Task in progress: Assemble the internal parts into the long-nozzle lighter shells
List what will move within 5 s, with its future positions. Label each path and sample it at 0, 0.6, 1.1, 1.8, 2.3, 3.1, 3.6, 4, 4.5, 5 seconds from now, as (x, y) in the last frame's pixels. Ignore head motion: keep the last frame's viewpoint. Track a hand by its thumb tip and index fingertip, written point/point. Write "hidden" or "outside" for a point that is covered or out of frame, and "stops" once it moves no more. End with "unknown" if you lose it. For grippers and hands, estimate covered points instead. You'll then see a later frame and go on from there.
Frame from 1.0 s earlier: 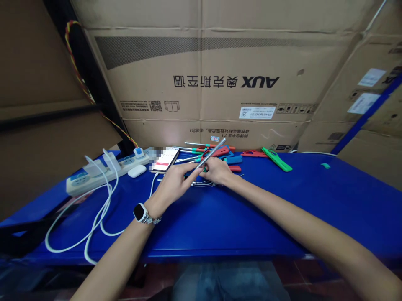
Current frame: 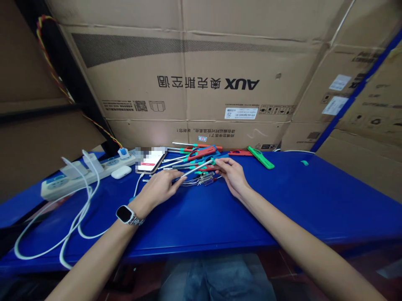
blue long-nozzle lighter: (165, 184) (169, 186) (178, 184) (187, 177) (191, 176) (193, 161) (185, 192) (185, 195) (177, 197) (177, 197)
teal nozzle collar: (212, 161) (200, 171) (190, 180) (198, 173) (202, 171) (183, 150) (176, 167) (170, 182) (161, 202) (161, 202)
purple-handled screwdriver: (214, 179) (214, 179) (214, 179) (214, 179) (214, 179) (214, 179) (214, 179) (212, 176) (209, 173) (184, 175)
left hand: (186, 178)/(186, 181) (191, 181)/(189, 186) (194, 182)/(191, 161) (188, 183)/(188, 178) (194, 182)/(193, 182) (175, 167)/(169, 166) (196, 195)/(201, 187) (193, 199)/(194, 190) (178, 171)/(178, 176) (175, 171)/(176, 177)
right hand: (215, 160)/(219, 162) (203, 170)/(209, 168) (191, 179)/(193, 174) (198, 174)/(200, 172) (198, 174)/(202, 174) (201, 180)/(204, 179) (202, 193)/(202, 189) (213, 184)/(208, 180) (202, 162)/(203, 161) (182, 173)/(187, 170)

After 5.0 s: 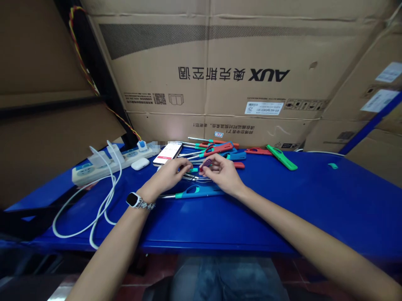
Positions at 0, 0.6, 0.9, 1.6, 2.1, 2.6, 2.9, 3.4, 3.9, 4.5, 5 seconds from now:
purple-handled screwdriver: (203, 170) (203, 171) (208, 166) (220, 161) (219, 161) (219, 161) (223, 160) (232, 164) (228, 166) stops
left hand: (192, 166)/(192, 171) (188, 167)/(191, 169) (188, 170)/(192, 171) (199, 173)/(197, 176) (198, 173)/(197, 175) (198, 172)/(197, 174) (203, 176)/(202, 178) (221, 194)/(217, 186) stops
right hand: (201, 168)/(205, 166) (204, 170)/(207, 167) (209, 164)/(213, 161) (224, 157)/(228, 157) (223, 158)/(227, 158) (224, 158)/(230, 158) (224, 157)/(231, 157) (229, 159)/(229, 155) (225, 162)/(226, 156) (225, 162)/(227, 159) (225, 162)/(227, 159)

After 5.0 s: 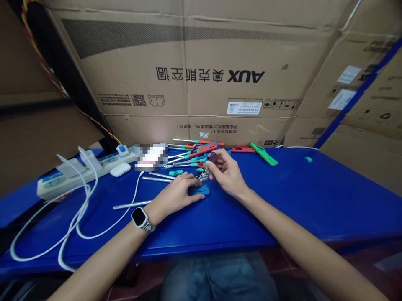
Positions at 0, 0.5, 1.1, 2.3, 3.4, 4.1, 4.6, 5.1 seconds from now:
left hand: (205, 196)/(203, 188) (205, 196)/(204, 188) (205, 185)/(204, 177) (217, 154)/(216, 155) (215, 157)/(213, 158) (210, 159)/(215, 157) (206, 193)/(201, 188) (209, 194)/(202, 191)
right hand: (207, 163)/(210, 159) (207, 163)/(209, 159) (202, 165)/(208, 166) (201, 167)/(203, 162) (199, 168)/(202, 162) (203, 167)/(200, 162) (197, 166)/(206, 163) (203, 162)/(198, 159)

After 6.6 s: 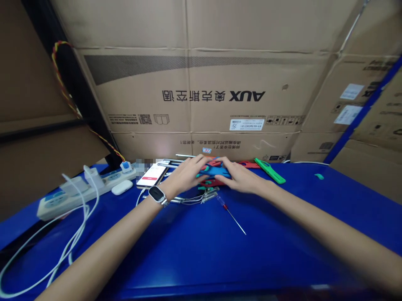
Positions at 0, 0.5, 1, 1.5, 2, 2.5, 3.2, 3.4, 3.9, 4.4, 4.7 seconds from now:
blue long-nozzle lighter: (206, 171) (202, 155) (201, 159) (210, 159) (205, 161) stops
green lighter shell half: (270, 171) (270, 171) (270, 171) (270, 171) (266, 166) (246, 177) (204, 211) (205, 212) (204, 203) (207, 203) (197, 198)
green lighter shell half: (269, 173) (269, 173) (269, 173) (269, 173) (265, 168) (246, 180) (204, 215) (205, 216) stops
left hand: (209, 174)/(214, 163) (193, 159)/(198, 155) (189, 162)/(194, 161) (225, 164)/(226, 163) (252, 168)/(253, 163) (239, 183)/(242, 171) (201, 221)/(203, 207) (199, 220)/(203, 206) (199, 206)/(198, 209) (197, 211)/(198, 199) (188, 206)/(188, 196)
right hand: (216, 177)/(213, 165) (213, 156)/(212, 153) (214, 157)/(212, 154) (245, 168)/(239, 165) (267, 174)/(268, 167) (248, 187)/(242, 173) (210, 219)/(204, 208) (209, 220)/(203, 209) (215, 202)/(207, 198) (217, 200)/(212, 193) (214, 220)/(214, 208)

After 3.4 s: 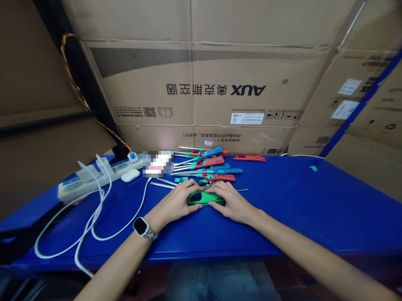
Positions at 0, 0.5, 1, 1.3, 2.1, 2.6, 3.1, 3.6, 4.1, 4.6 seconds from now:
green lighter shell half: (206, 197) (206, 189) (208, 190) (199, 184) (204, 207) stops
green lighter shell half: (206, 201) (207, 196) (208, 202) (209, 201) (209, 173) (205, 172) stops
metal nozzle with wired internal parts: hidden hidden hidden hidden (192, 190) (191, 187) (197, 174) (197, 167) (194, 176) (195, 181)
left hand: (200, 205)/(205, 193) (201, 192)/(199, 195) (200, 197)/(200, 186) (191, 192)/(191, 183) (190, 190)/(191, 189) (184, 190)/(186, 186) (193, 176)/(194, 176) (196, 168)/(197, 169) (192, 177)/(191, 181) (190, 183)/(188, 186)
right hand: (209, 205)/(204, 196) (215, 189)/(208, 186) (217, 187)/(212, 181) (214, 205)/(214, 195) (209, 176)/(209, 169) (204, 187)/(205, 186) (208, 178)/(209, 181) (205, 181)/(203, 168) (209, 184)/(207, 177) (209, 189)/(207, 182)

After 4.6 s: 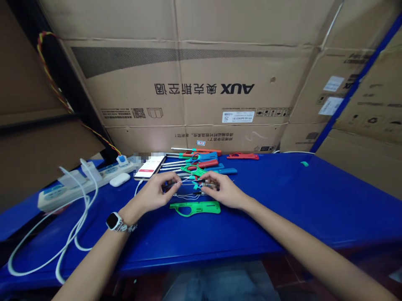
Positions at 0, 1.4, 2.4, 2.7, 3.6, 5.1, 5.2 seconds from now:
metal nozzle with wired internal parts: (187, 181) (183, 198) (182, 209) stops
left hand: (182, 184)/(180, 188) (179, 201)/(181, 201) (194, 210)/(195, 212) (192, 211)/(193, 215) (191, 207)/(192, 212) stops
right hand: (201, 189)/(200, 182) (207, 197)/(207, 195) (203, 211)/(202, 213) (203, 210)/(202, 212) (202, 210)/(202, 212) (205, 208)/(201, 210) (205, 208)/(202, 210)

